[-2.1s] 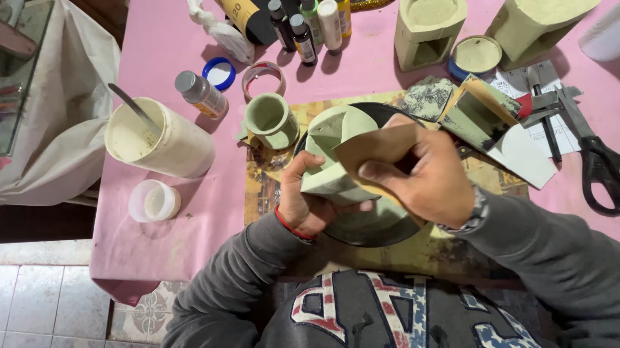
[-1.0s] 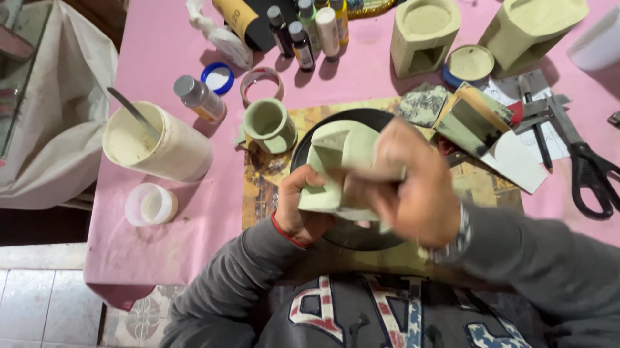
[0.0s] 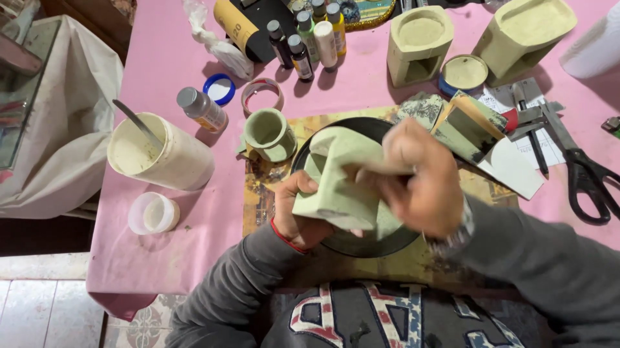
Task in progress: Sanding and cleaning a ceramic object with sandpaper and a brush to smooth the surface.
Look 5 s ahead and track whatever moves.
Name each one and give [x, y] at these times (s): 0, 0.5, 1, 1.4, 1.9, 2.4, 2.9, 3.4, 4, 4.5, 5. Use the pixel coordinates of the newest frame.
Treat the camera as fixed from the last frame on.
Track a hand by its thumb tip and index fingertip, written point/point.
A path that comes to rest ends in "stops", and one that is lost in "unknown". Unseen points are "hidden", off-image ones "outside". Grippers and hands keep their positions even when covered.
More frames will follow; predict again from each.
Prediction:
pale green ceramic burner: [341, 179] [338, 177] [338, 176] [335, 173] [333, 177] [341, 174] [333, 183] [331, 180] [332, 173] [341, 169] [362, 175]
tan-backed sandpaper sheet: [376, 172] [374, 188] [369, 201] [393, 155] [397, 122] [409, 112] [420, 131] [391, 149] [403, 134] [410, 126] [419, 115]
left hand: [309, 183]/[352, 171] [309, 184]/[351, 164] [307, 183]/[353, 166] [306, 183]/[353, 168] [299, 188]/[344, 159] [314, 183]/[340, 167] [312, 200]/[317, 128] [319, 194]/[307, 131] [304, 177]/[322, 156] [303, 149]/[343, 143] [328, 162]/[366, 160]
right hand: [370, 168]/[383, 166] [362, 190]/[381, 186] [358, 203]/[383, 197] [378, 159]/[373, 146] [383, 126]/[380, 110] [388, 120]/[384, 110] [415, 128]/[396, 137] [379, 156]/[372, 150] [387, 137]/[389, 121] [410, 122]/[382, 129] [403, 117]/[396, 110]

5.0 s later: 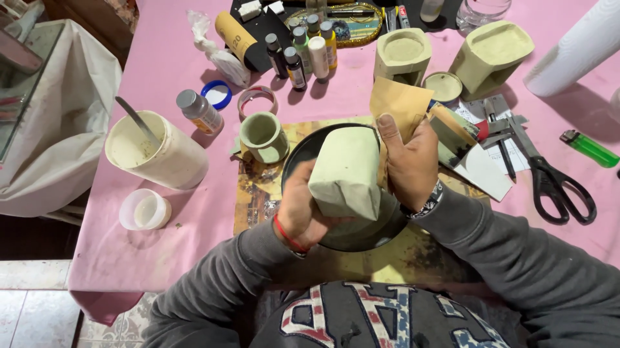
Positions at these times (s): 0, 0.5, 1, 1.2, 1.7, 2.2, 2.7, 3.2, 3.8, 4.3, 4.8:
pale green ceramic burner: [347, 172] [340, 176] [336, 177] [334, 180] [332, 181] [332, 181] [329, 172] [329, 179] [325, 172] [325, 171] [332, 181]
tan-backed sandpaper sheet: [397, 116] [398, 111] [360, 158] [359, 174] [357, 146] [352, 129] [348, 168] [359, 145] [350, 173] [351, 172] [372, 115]
left hand: [316, 159]/[350, 160] [313, 148]/[350, 153] [313, 151]/[346, 160] [312, 151]/[349, 157] [308, 153]/[342, 157] [307, 156]/[342, 157] [301, 148]/[340, 147] [305, 155]/[339, 153] [297, 153]/[325, 148] [300, 158]/[322, 151] [310, 168]/[336, 159]
right hand: [383, 117]/[377, 112] [397, 124]/[393, 123] [354, 162]/[368, 153] [354, 180]/[358, 166] [350, 152]/[376, 150] [347, 138]/[378, 138] [338, 173]/[366, 171] [352, 152]/[373, 148] [351, 174]/[351, 169] [350, 170]/[345, 155] [364, 118]/[379, 118]

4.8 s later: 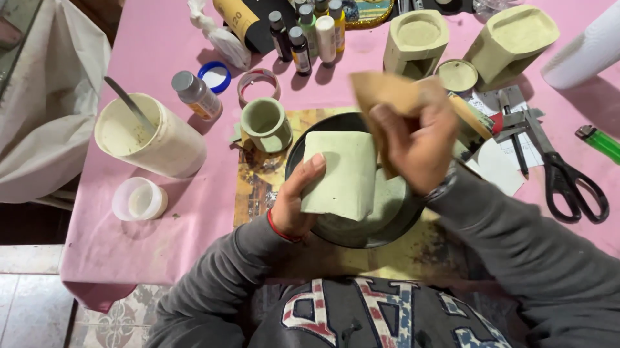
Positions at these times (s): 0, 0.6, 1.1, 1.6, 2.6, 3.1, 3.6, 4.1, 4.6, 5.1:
tan-backed sandpaper sheet: [386, 104] [354, 146] [337, 198] [362, 115] [374, 193] [354, 126] [426, 68] [408, 111] [385, 107] [334, 198]
left hand: [316, 160]/[343, 150] [320, 156]/[346, 158] [320, 153]/[348, 153] [321, 156]/[346, 153] [318, 155]/[342, 147] [320, 154]/[343, 151] [305, 153]/[336, 148] [306, 144]/[346, 144] [299, 148]/[354, 147] [310, 146]/[349, 146]
right hand: [376, 107]/[392, 108] [347, 155]/[374, 148] [342, 189]/[358, 184] [364, 117]/[392, 117] [360, 190]/[375, 186] [357, 134]/[359, 120] [420, 76]/[415, 84] [407, 117]/[393, 127] [373, 118]/[378, 116] [333, 197]/[357, 181]

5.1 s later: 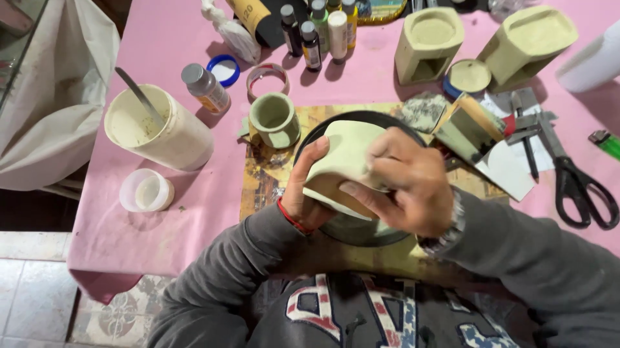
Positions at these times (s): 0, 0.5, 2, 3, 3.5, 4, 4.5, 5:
pale green ceramic burner: [345, 166] [347, 172] [355, 182] [346, 165] [347, 165] [356, 158] [350, 172] [351, 172]
tan-backed sandpaper sheet: [344, 190] [380, 105] [392, 99] [421, 142] [391, 171] [415, 157] [405, 170] [393, 207]
left hand: [320, 138]/[359, 141] [322, 144]/[362, 145] [331, 152]/[363, 157] [323, 180]/[337, 126] [320, 172]/[332, 122] [370, 204]/[334, 121] [340, 180]/[348, 129] [330, 155]/[369, 158]
right hand: [344, 189]/[368, 175] [376, 112]/[407, 114] [392, 108]/[422, 105] [451, 87]/[391, 126] [379, 177]/[378, 125] [390, 168]/[373, 148] [403, 164]/[390, 142] [389, 195]/[374, 185]

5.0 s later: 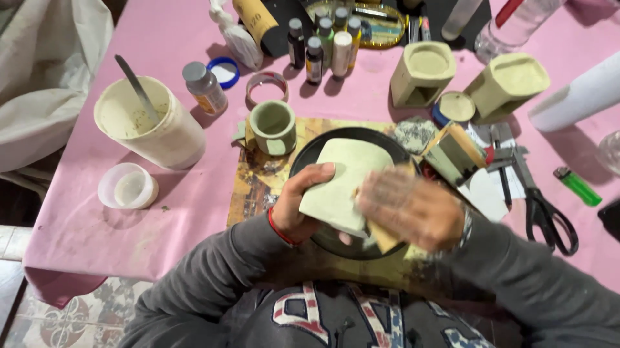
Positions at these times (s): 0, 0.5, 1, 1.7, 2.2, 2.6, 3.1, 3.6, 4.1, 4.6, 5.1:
pale green ceramic burner: [343, 185] [344, 185] [333, 174] [350, 188] [347, 192] [350, 194] [350, 191] [347, 186] [342, 182] [342, 188] [343, 177]
tan-backed sandpaper sheet: [382, 220] [403, 168] [428, 152] [431, 151] [388, 192] [395, 192] [428, 161] [409, 172] [382, 193] [378, 193] [378, 182]
left hand: [325, 166]/[360, 173] [325, 164]/[350, 169] [313, 154]/[343, 158] [348, 187]/[338, 151] [355, 197]/[339, 157] [354, 199]/[341, 156] [338, 182]/[348, 158] [345, 188]/[337, 146] [357, 194]/[332, 138] [347, 193]/[331, 151] [322, 154]/[355, 155]
right hand: [377, 209]/[366, 198] [400, 160]/[391, 137] [443, 117]/[403, 113] [414, 149]/[408, 135] [402, 199]/[370, 162] [401, 198]/[377, 165] [430, 175]/[409, 135] [424, 178]/[403, 143] [389, 187]/[374, 163] [405, 205]/[374, 167] [404, 200]/[382, 161]

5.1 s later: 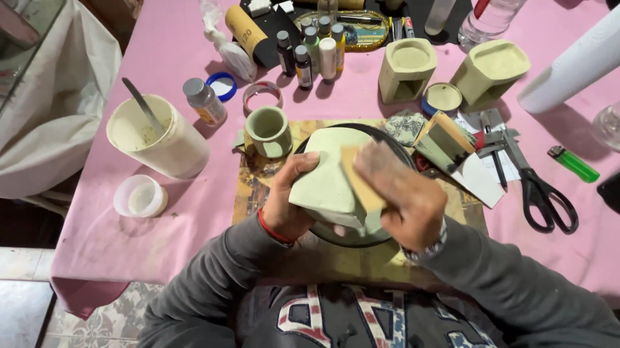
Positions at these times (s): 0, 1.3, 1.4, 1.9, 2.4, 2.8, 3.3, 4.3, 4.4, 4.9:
pale green ceramic burner: [331, 177] [333, 181] [333, 179] [334, 180] [335, 181] [335, 177] [335, 182] [333, 161] [332, 157] [351, 167]
tan-backed sandpaper sheet: [362, 178] [360, 166] [352, 199] [355, 181] [356, 164] [357, 201] [379, 142] [384, 181] [386, 178] [397, 159]
left hand: [308, 157]/[342, 155] [313, 159]/[345, 163] [310, 160]/[343, 161] [314, 163]/[347, 164] [314, 166]/[344, 167] [313, 166]/[339, 168] [315, 170]/[345, 169] [331, 177]/[313, 114] [326, 179]/[311, 112] [359, 198]/[337, 125]
right hand: [390, 194]/[363, 157] [379, 183]/[358, 152] [383, 201]/[354, 182] [385, 194]/[359, 166] [381, 194]/[358, 145] [391, 224]/[358, 179] [400, 164]/[376, 124] [384, 200]/[380, 166] [392, 195]/[380, 156] [389, 175]/[375, 152]

